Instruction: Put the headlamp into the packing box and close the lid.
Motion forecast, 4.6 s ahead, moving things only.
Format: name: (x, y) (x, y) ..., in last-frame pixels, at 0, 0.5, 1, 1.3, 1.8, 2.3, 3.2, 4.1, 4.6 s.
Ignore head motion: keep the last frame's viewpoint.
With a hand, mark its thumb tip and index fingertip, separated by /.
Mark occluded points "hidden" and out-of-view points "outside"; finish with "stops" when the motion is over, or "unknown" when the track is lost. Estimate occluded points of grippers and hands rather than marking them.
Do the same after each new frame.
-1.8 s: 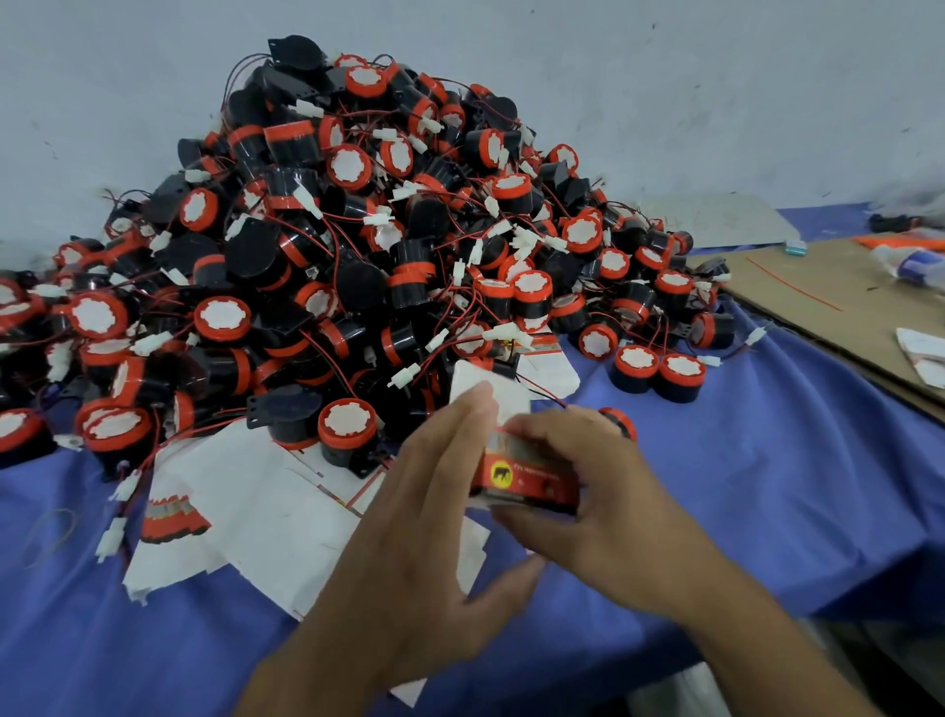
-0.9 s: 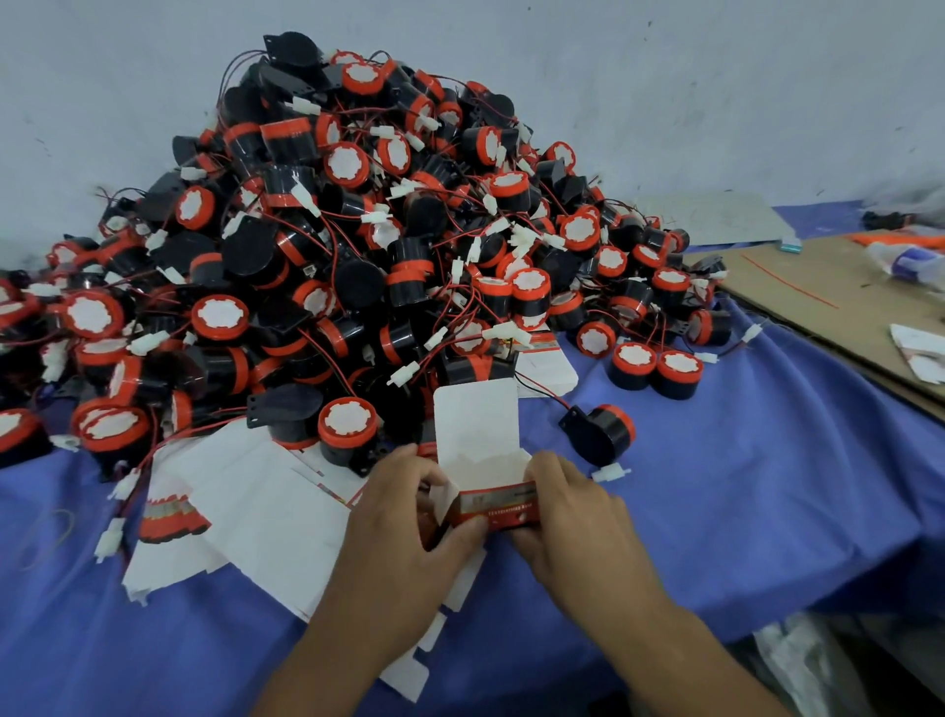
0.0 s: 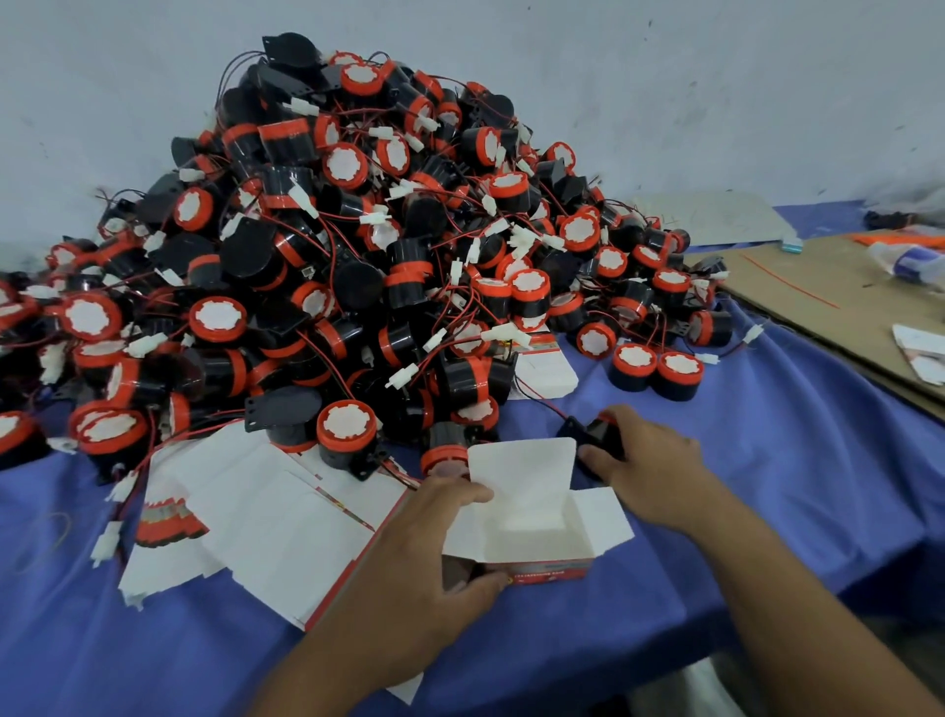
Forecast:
red and white packing box: (532, 538) (526, 527) (514, 530) (503, 537) (495, 536) (498, 533) (495, 513) (495, 509) (515, 517)
black and red headlamp with wire: (601, 442) (579, 422) (539, 470) (514, 488) (508, 495) (501, 509) hidden hidden (527, 505)
left hand: (510, 572)/(499, 493) (510, 562)/(495, 480) (494, 560)/(487, 501) (478, 530)/(501, 496) (466, 506)/(497, 496) (482, 497)/(487, 501) (476, 511)/(485, 521) (502, 525)/(503, 523) (487, 509)/(494, 498)
right hand: (583, 445)/(602, 433) (568, 468)/(565, 388) (532, 508)/(543, 468) (512, 525)/(513, 495) (506, 503)/(518, 517) (490, 458)/(486, 470) (478, 502)/(481, 531) (514, 541)/(507, 565) (553, 481)/(552, 464)

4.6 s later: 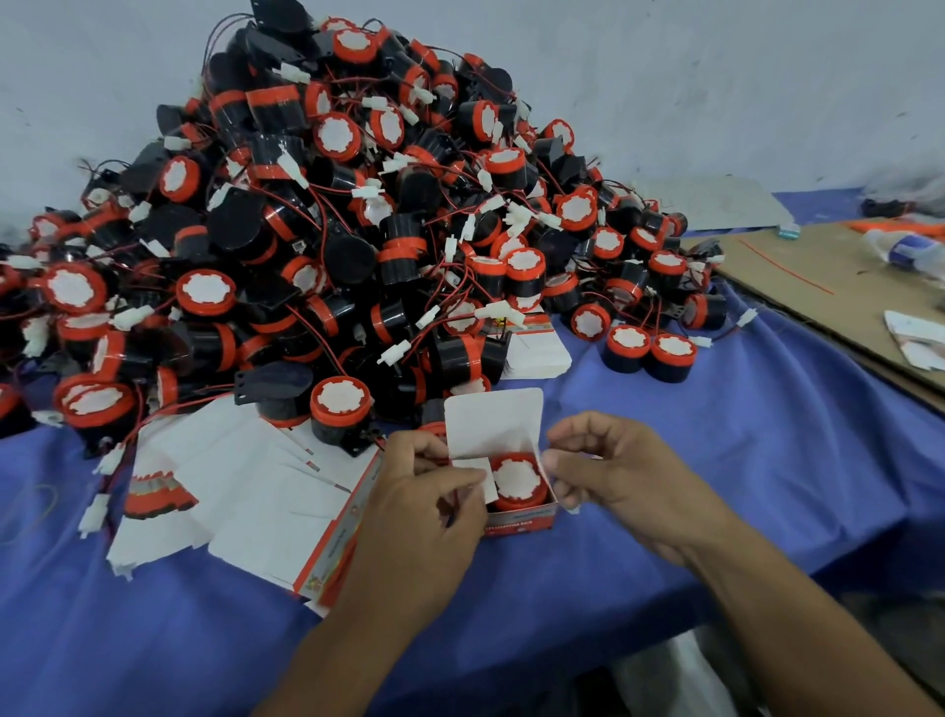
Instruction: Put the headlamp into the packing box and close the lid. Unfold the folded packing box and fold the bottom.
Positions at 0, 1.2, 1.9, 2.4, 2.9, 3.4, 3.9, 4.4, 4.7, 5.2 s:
red and white packing box: (354, 532) (354, 532) (354, 532) (354, 532) (354, 532) hidden hidden hidden (405, 445) (423, 465)
left hand: (477, 484)/(484, 474) (478, 485)/(493, 447) (479, 489)/(490, 452) (476, 521)/(474, 468) (471, 513)/(479, 481) unknown
right hand: (543, 458)/(542, 441) (512, 482)/(483, 455) (511, 491)/(483, 457) (502, 515)/(481, 442) (495, 505)/(480, 447) unknown

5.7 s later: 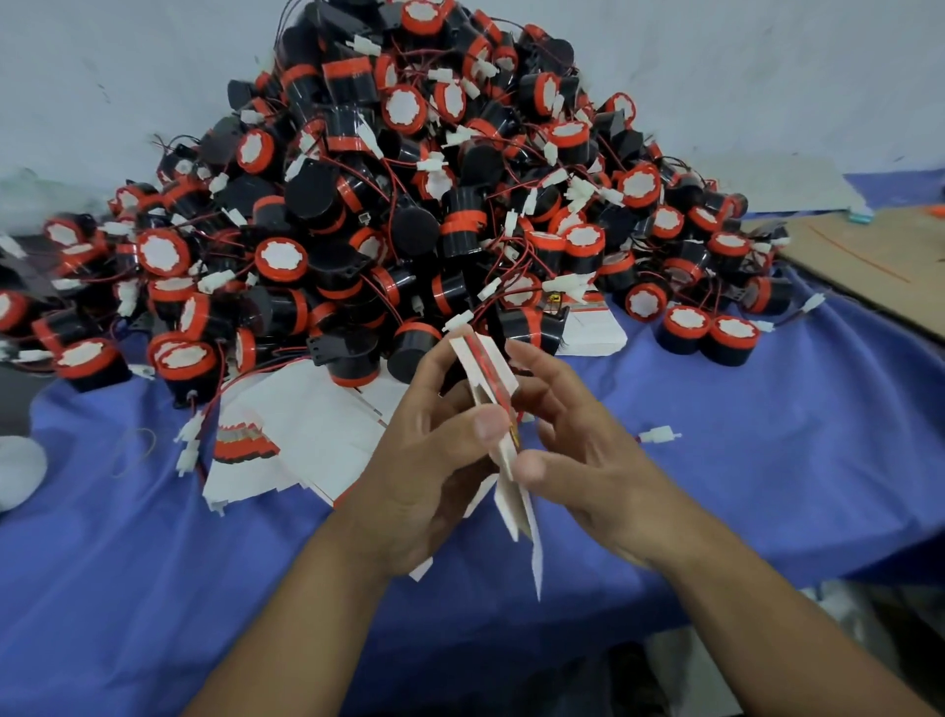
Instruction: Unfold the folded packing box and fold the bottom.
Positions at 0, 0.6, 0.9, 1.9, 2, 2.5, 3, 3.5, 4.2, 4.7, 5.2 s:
red and white packing box: (499, 429) (518, 412) (530, 422) (481, 394) (474, 387) (529, 385) (548, 393) (514, 411) (554, 419) (534, 434) (528, 433)
left hand: (526, 413)/(505, 352) (514, 454)/(510, 371) (534, 457)/(549, 393) (546, 404)/(466, 321) (532, 403)/(452, 331) (490, 392)/(485, 387) (588, 474)/(519, 359) (463, 383)/(460, 333) (596, 519)/(557, 368) (546, 442)/(536, 383) (516, 399)/(528, 361)
right hand: (488, 475)/(488, 355) (508, 503)/(535, 329) (516, 481)/(540, 337) (523, 436)/(509, 374) (521, 429)/(506, 376) (581, 377)/(530, 378) (606, 379)/(564, 316) (547, 399)/(536, 323) (569, 406)/(544, 347) (540, 437)/(521, 367) (535, 406)/(524, 345)

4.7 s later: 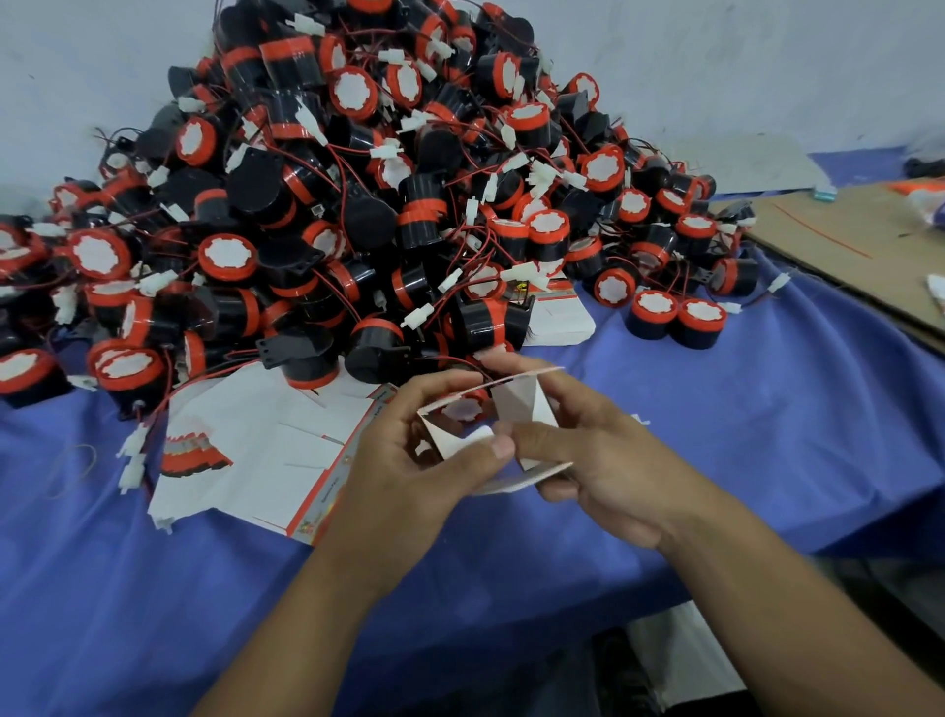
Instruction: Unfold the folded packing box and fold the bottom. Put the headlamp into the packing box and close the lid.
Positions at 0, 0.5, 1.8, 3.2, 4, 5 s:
red and white packing box: (492, 432) (486, 430) (484, 443) (475, 463) (473, 415) (456, 461)
black and red headlamp with wire: (493, 324) (493, 324) (493, 324) (493, 324) (493, 324) (468, 323)
left hand: (501, 440)/(492, 379) (469, 396)/(483, 355) (519, 464)/(495, 370) (519, 505)/(472, 385) (465, 452)/(418, 401) (451, 515)/(424, 444)
right hand: (497, 435)/(477, 362) (490, 403)/(479, 339) (479, 395)/(449, 364) (454, 445)/(455, 357) (480, 463)/(515, 411) (431, 345)/(475, 313)

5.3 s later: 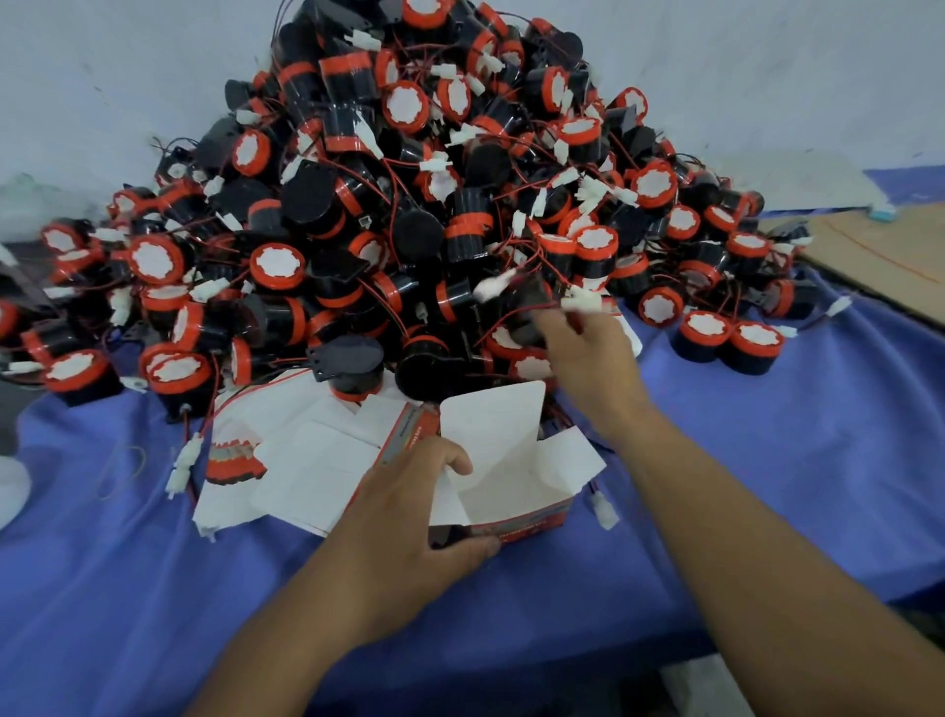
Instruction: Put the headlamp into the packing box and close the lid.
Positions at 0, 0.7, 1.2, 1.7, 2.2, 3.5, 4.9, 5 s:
red and white packing box: (505, 491) (514, 488) (510, 485) (508, 482) (500, 483) (508, 462) (530, 477) (530, 477)
black and red headlamp with wire: (532, 310) (544, 410) (528, 444) (517, 448) (528, 461) hidden (546, 476) (546, 476)
left hand: (495, 539)/(470, 469) (498, 536)/(477, 461) (498, 530)/(480, 454) (461, 461)/(463, 463) (470, 460)/(504, 453) (486, 471)/(504, 468) (528, 459)/(526, 448) (512, 451)/(516, 443)
right hand: (538, 314)/(532, 342) (553, 426)/(538, 352) (542, 473)/(513, 435) (526, 465)/(519, 432) (493, 477)/(490, 452) (496, 481)/(514, 506) (541, 407)/(557, 386) (554, 399)/(547, 386)

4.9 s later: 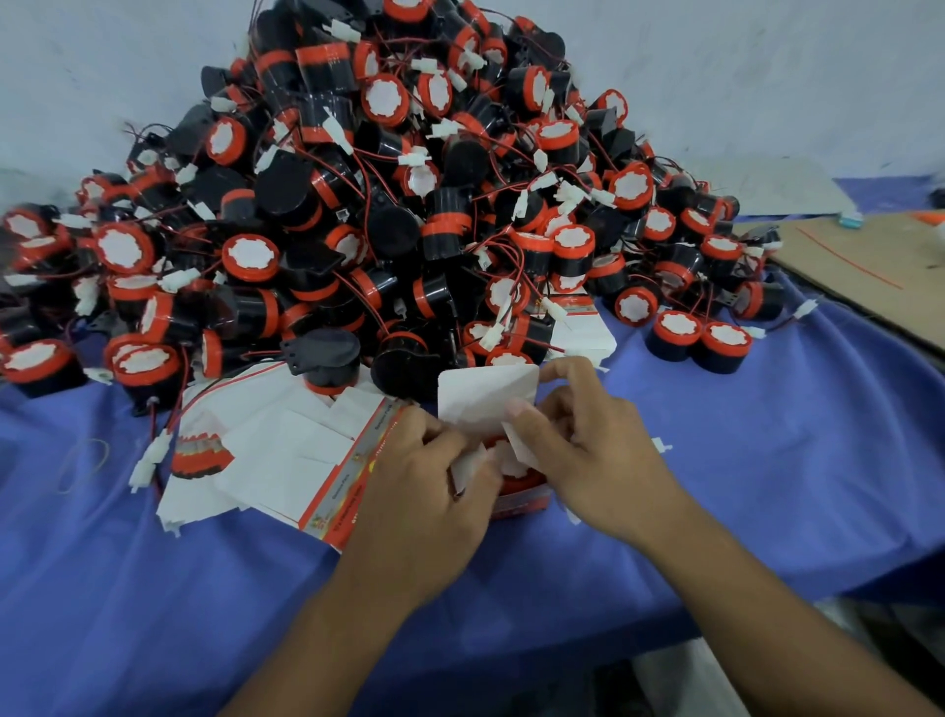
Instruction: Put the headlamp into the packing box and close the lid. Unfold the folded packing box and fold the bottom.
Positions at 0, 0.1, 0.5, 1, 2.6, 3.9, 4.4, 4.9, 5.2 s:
red and white packing box: (359, 476) (359, 476) (359, 476) (359, 476) (359, 476) hidden hidden hidden (241, 391)
left hand: (496, 452)/(497, 443) (482, 445)/(486, 437) (474, 456)/(455, 450) (486, 483)/(477, 417) (478, 507)/(482, 453) unknown
right hand: (510, 402)/(528, 381) (522, 394)/(518, 381) (523, 403)/(520, 459) (515, 442)/(490, 414) (494, 511)/(478, 412) unknown

